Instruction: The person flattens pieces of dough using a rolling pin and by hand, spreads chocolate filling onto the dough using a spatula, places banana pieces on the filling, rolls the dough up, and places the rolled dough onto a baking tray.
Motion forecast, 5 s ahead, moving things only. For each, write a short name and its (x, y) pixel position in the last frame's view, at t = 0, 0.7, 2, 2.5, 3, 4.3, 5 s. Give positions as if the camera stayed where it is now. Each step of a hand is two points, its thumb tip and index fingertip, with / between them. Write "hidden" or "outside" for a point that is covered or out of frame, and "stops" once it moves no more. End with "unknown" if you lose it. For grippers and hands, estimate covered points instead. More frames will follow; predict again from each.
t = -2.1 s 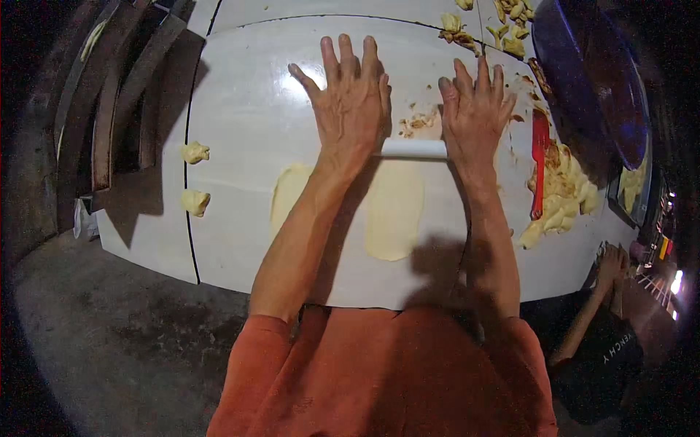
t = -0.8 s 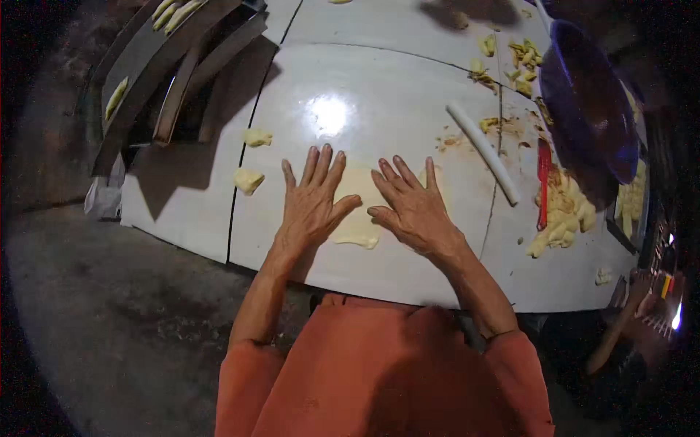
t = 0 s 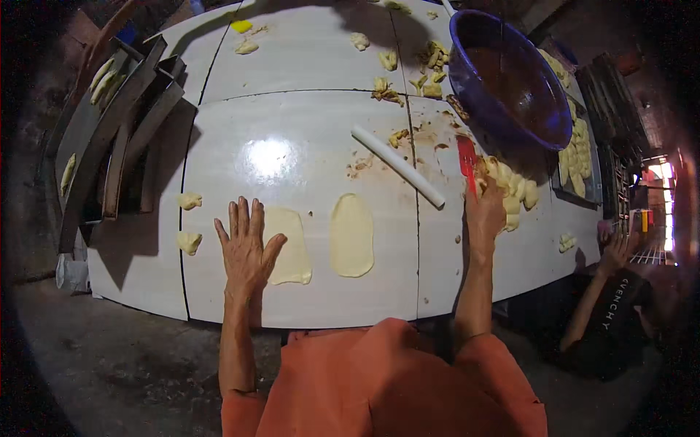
white rolling pin: (400, 165) (400, 165) (370, 165) stops
red spatula: (470, 170) (479, 174) (445, 167) (418, 179) (383, 250) (508, 113) (435, 203)
left hand: (283, 233)/(253, 200) (284, 233)/(254, 200) (370, 181)/(379, 170) (283, 263)/(273, 240) (266, 280)/(239, 264) (256, 283)/(226, 269) (264, 273)/(231, 260)
right hand: (471, 181)/(485, 177) (476, 168)/(475, 176) (453, 170)/(456, 169) (424, 181)/(425, 192) (397, 255)/(404, 248) (510, 110)/(507, 109) (448, 199)/(441, 190)

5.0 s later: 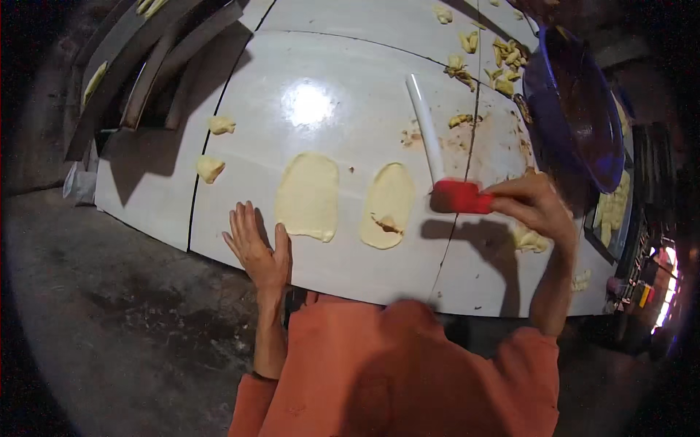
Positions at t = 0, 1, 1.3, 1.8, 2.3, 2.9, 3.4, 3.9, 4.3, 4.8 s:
red spatula: (479, 201) (521, 175) (567, 125) (560, 134) (566, 154) (425, 207) (479, 204) (567, 125) (552, 122) (571, 136)
left hand: (278, 224)/(247, 201) (274, 228)/(245, 205) (265, 232)/(240, 209) (262, 230)/(237, 209) (267, 227)/(239, 205) (276, 227)/(246, 205) (277, 224)/(247, 203) (264, 228)/(238, 208) stops
right hand: (495, 202)/(489, 190) (529, 180)/(523, 167) (576, 128)/(578, 126) (566, 134)/(561, 133) (567, 153)/(559, 147) (438, 211)/(438, 197) (488, 205)/(480, 200) (572, 126)/(574, 126) (557, 124)/(556, 122) (576, 134)/(570, 136)

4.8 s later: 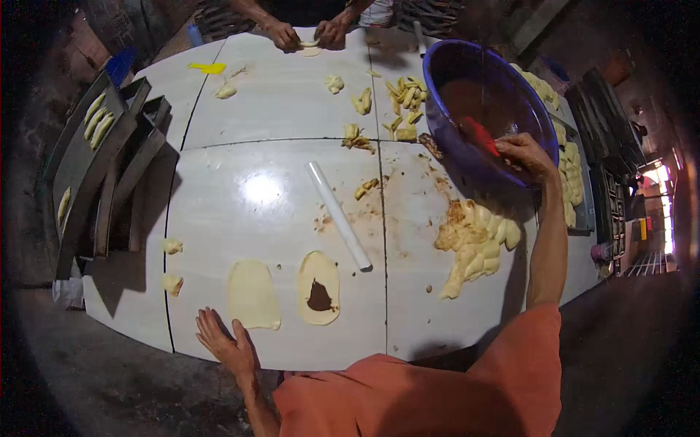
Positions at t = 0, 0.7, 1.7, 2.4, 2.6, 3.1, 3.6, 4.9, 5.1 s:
red spatula: (490, 146) (271, 300) (280, 311) (297, 305) (365, 245) (497, 192) hidden hidden hidden
left hand: (234, 319)/(206, 307) (254, 318)/(223, 303) (292, 329)/(264, 300) (291, 335)/(269, 308) (282, 334)/(267, 313) (274, 333)/(263, 316) (270, 340)/(260, 323) (274, 347)/(262, 331) (273, 346)/(262, 330)
right hand: (493, 142)/(490, 146) (300, 290)/(295, 279) (308, 304)/(309, 294) (321, 299)/(321, 288) (390, 245)/(390, 237) (503, 200)/(507, 190) (421, 163)/(426, 156) (385, 108)/(394, 99) (368, 111)/(380, 96)

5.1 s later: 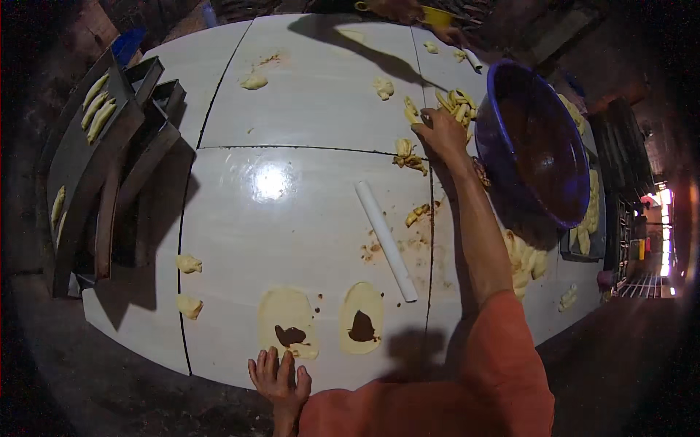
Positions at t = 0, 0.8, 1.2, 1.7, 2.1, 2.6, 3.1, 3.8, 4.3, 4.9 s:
narrow oval piece of dough: (361, 318) (361, 318) (361, 318) (363, 318) (365, 316) (364, 315) (363, 315) (363, 307) (363, 302) (363, 298)
banana slice: hidden (415, 187) (360, 328) (364, 324) hidden hidden hidden hidden hidden hidden
left hand: (299, 368)/(287, 352) (300, 363)/(288, 347) (310, 360)/(305, 348) (345, 346)/(349, 339) (338, 318)/(337, 309) (352, 326)/(352, 314) (354, 324)/(348, 314) (345, 315)/(344, 305) (354, 309)/(355, 271) (343, 302)/(347, 294)
right hand: (415, 125)/(427, 109) (421, 189)/(423, 181) (368, 330)/(369, 320) (375, 343)/(375, 332) (392, 316)/(390, 309) (378, 323)/(378, 310) (378, 325)/(377, 312) (383, 309)/(384, 297) (374, 308)/(376, 277) (382, 302)/(382, 292)

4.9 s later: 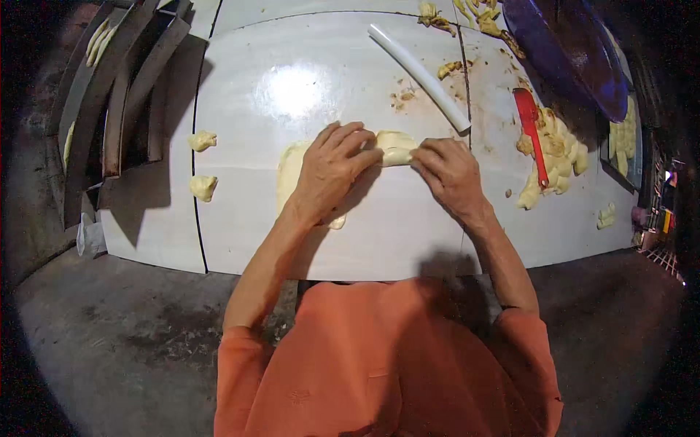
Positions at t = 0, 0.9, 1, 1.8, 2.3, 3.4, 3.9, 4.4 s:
narrow oval piece of dough: (395, 152) (397, 137) (396, 127) (406, 171) stops
banana slice: hidden hidden hidden hidden outside (320, 202) (322, 203) hidden
left hand: (373, 163)/(377, 149) (385, 144)/(386, 126) (383, 136)/(381, 122) (328, 193)/(329, 169) (269, 224)/(264, 212) (300, 231)/(297, 219) (295, 214)/(292, 207) (279, 199)/(288, 187)
right hand: (416, 165)/(416, 151) (409, 146)/(409, 122) (410, 135)/(413, 119) (472, 19)/(481, 21) (465, 5)/(474, 5) (339, 211)/(344, 195) (354, 212)/(355, 202) (348, 194)/(351, 171)

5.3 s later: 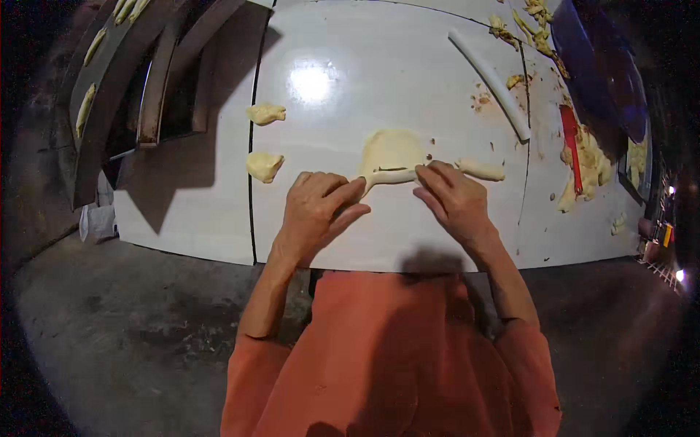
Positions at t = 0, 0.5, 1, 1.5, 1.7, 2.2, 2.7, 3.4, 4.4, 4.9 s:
wide oblong piece of dough: (392, 164) (394, 161) (392, 160) (394, 156) (392, 153) (391, 141) (388, 135) (431, 130) (483, 160) (487, 168)
left hand: (361, 205)/(360, 187) (365, 183)/(364, 165) (372, 182)/(375, 161) (373, 176)/(376, 157) (370, 175)/(373, 155) (369, 153)/(375, 133) (372, 144)/(372, 120) (400, 140)/(402, 126) (444, 174)/(450, 136) (456, 165)/(457, 160)
right hand: (420, 183)/(422, 163) (425, 182)/(429, 161) (411, 176)/(410, 158) (412, 174)/(414, 155) (420, 164)/(415, 145) (418, 153)/(413, 130) (412, 147)/(411, 128) (458, 136)/(455, 126) (494, 188)/(505, 150) (490, 181)/(489, 162)

